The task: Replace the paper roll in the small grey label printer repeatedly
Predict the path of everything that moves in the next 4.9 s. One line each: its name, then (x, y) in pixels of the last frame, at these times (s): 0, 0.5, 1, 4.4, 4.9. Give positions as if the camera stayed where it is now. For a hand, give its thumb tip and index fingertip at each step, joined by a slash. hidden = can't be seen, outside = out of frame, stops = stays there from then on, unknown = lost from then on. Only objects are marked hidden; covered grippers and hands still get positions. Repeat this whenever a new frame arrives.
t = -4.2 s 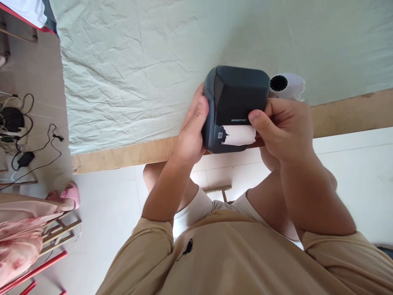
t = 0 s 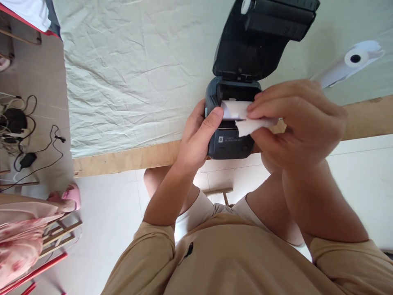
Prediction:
thin white paper roll with wide black core: (238, 111) (237, 120) (240, 141) (276, 86) (276, 86)
left hand: (212, 103)/(226, 108) (237, 128)/(224, 98) (231, 123)/(224, 99) (191, 89)/(225, 109) (191, 88)/(224, 107)
right hand: (253, 119)/(245, 125) (271, 108)/(296, 51) (248, 123)/(250, 77) (306, 82)/(358, 24) (301, 77)/(337, 52)

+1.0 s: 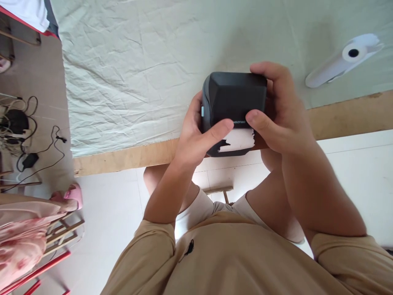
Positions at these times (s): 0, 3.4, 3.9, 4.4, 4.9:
thin white paper roll with wide black core: (237, 138) (273, 82) stops
left hand: (228, 119)/(221, 96) (188, 86)/(222, 106) (188, 85)/(221, 105) (186, 87)/(220, 103) (221, 98)/(226, 105)
right hand: (245, 120)/(247, 73) (305, 79)/(357, 18) (300, 73)/(336, 47) (302, 81)/(316, 50) (286, 113)/(324, 58)

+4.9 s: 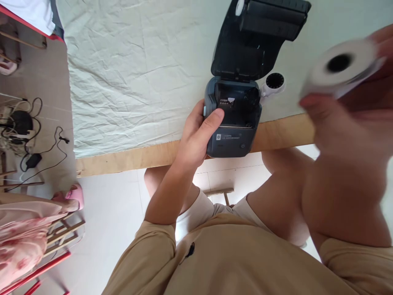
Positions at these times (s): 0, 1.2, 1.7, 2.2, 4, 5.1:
thick white paper roll with narrow core: (336, 72) (235, 121) (238, 141) (239, 139) (352, 61) (324, 69)
thin white paper roll with wide black core: (271, 85) (271, 85) (271, 85) (271, 85) (271, 85) (280, 94)
left hand: (220, 101)/(225, 108) (237, 121)/(222, 100) (235, 128)/(224, 99) (227, 95)/(230, 96) (185, 88)/(220, 103) (181, 89)/(225, 105)
right hand: (284, 116)/(320, 63) (269, 94)/(328, 9) (250, 129)/(255, 122) (243, 119)/(268, 130) (296, 78)/(324, 59) (273, 113)/(273, 75)

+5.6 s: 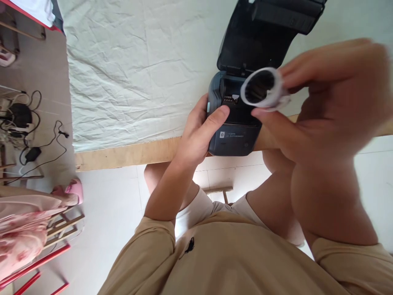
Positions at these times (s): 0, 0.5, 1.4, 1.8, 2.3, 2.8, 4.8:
thin white paper roll with wide black core: (262, 89) (239, 112) (237, 117) (239, 116) (238, 116) (241, 136) (239, 106)
left hand: (226, 99)/(232, 99) (214, 95)/(230, 103) (242, 118)/(226, 94) (240, 120)/(226, 92) (242, 123)/(225, 93) (238, 125)/(222, 90) (206, 85)/(225, 106)
right hand: (257, 107)/(270, 90) (252, 126)/(253, 131) (244, 125)/(247, 122) (249, 122)/(245, 125) (257, 123)/(267, 105) (277, 106)/(292, 48) (243, 102)/(244, 98)

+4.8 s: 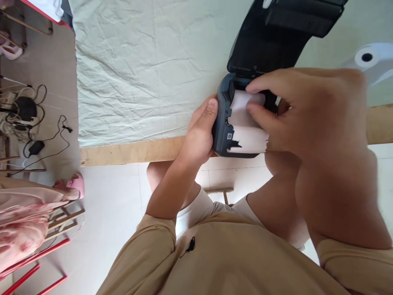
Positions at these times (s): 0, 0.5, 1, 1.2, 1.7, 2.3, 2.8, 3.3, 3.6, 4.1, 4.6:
thick white paper roll with narrow core: (362, 60) (362, 60) (362, 60) (362, 60) (362, 60) (353, 63) (333, 77) (334, 77) (331, 73) (327, 79) (283, 92)
thin white paper roll with wide black core: (247, 107) hidden (301, 85) (297, 87) (290, 86) stops
left hand: (217, 85)/(234, 107) (216, 85)/(233, 102) (212, 86)/(233, 99) (211, 86)/(233, 102) (206, 83)/(234, 94) (233, 95)/(240, 99) (232, 98)/(239, 99) (233, 94)/(242, 100) (232, 94)/(241, 100) (234, 94)/(240, 100) (230, 96)/(240, 102)
right hand: (252, 103)/(253, 99) (268, 110)/(274, 84) unknown

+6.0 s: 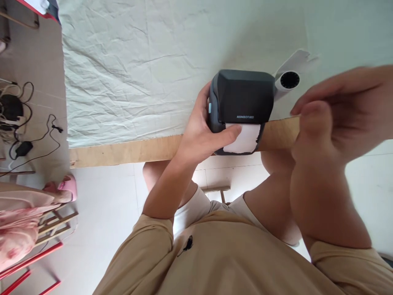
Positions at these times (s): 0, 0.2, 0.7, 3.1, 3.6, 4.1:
thick white paper roll with narrow core: (243, 136) (243, 140) (247, 141) (346, 69) (367, 62) (367, 62)
thin white paper roll with wide black core: (285, 84) (285, 84) (285, 84) (285, 84) (291, 79) (288, 89)
left hand: (237, 137)/(221, 84) (231, 113)/(228, 91) (244, 98)/(241, 89) (189, 83)/(234, 99) unknown
right hand: (302, 95)/(294, 103) (259, 115)/(277, 135) (256, 119)/(281, 134) (306, 91)/(357, 46) (272, 99)/(287, 69) (275, 107)/(280, 81)

